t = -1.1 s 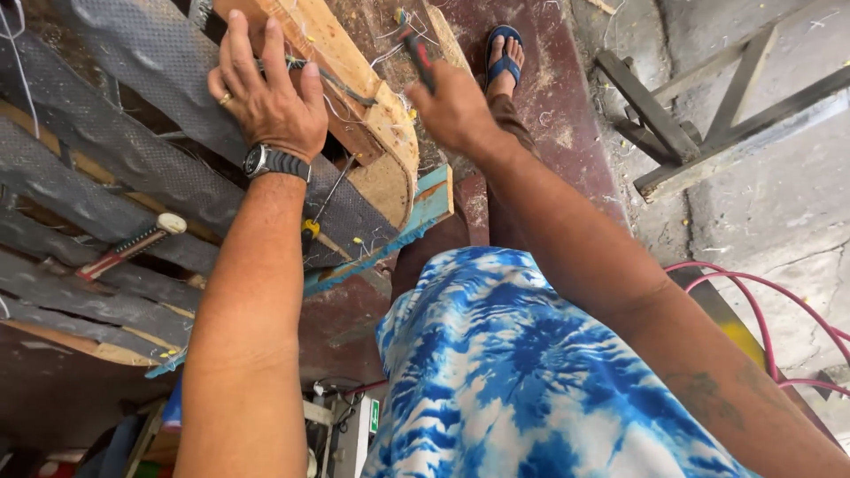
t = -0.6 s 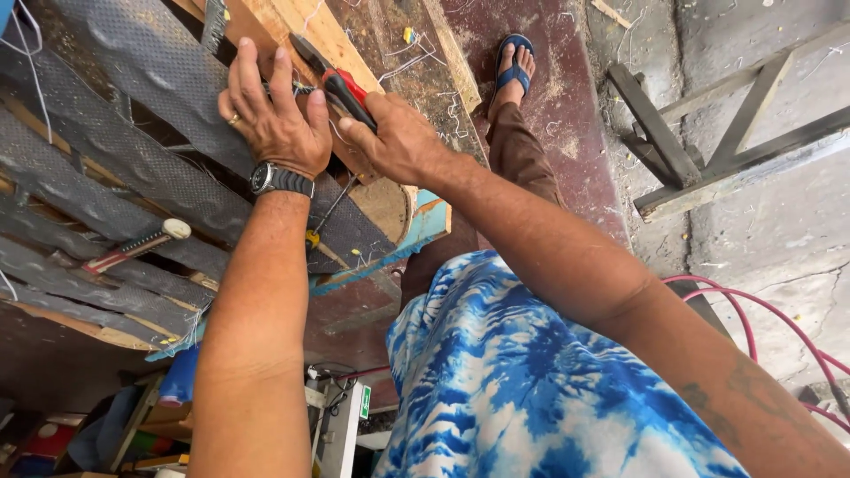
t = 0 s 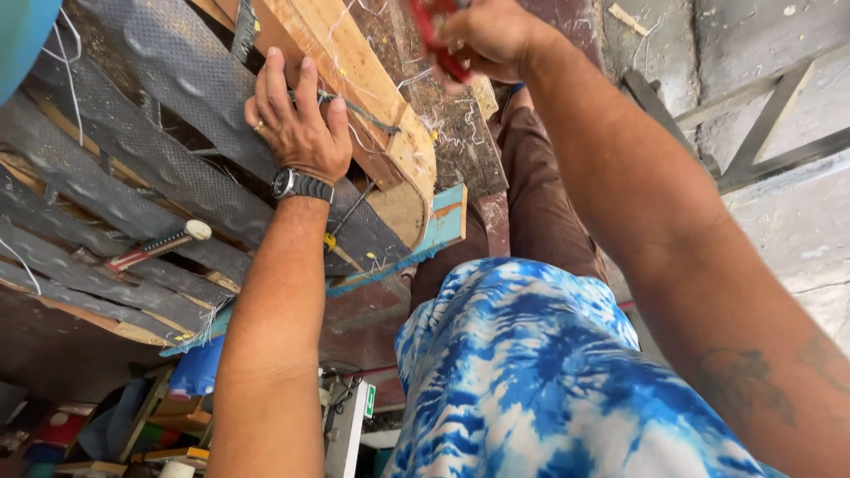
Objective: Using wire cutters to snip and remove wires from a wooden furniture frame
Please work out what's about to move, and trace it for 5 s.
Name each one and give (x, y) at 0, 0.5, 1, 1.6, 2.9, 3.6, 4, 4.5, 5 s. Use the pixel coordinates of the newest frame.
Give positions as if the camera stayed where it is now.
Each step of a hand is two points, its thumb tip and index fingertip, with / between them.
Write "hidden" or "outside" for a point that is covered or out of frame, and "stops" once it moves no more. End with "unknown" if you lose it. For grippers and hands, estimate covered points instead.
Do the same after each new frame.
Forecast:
red and black wire cutters: (430, 32) (338, 27) (344, 13) (343, 52) hidden outside outside outside hidden
right hand: (436, 64)/(436, 57) (373, 61)/(349, 8) (395, 19)/(358, 2) (369, 98)/(350, 80) outside (323, 1)/outside outside outside (348, 13)/outside

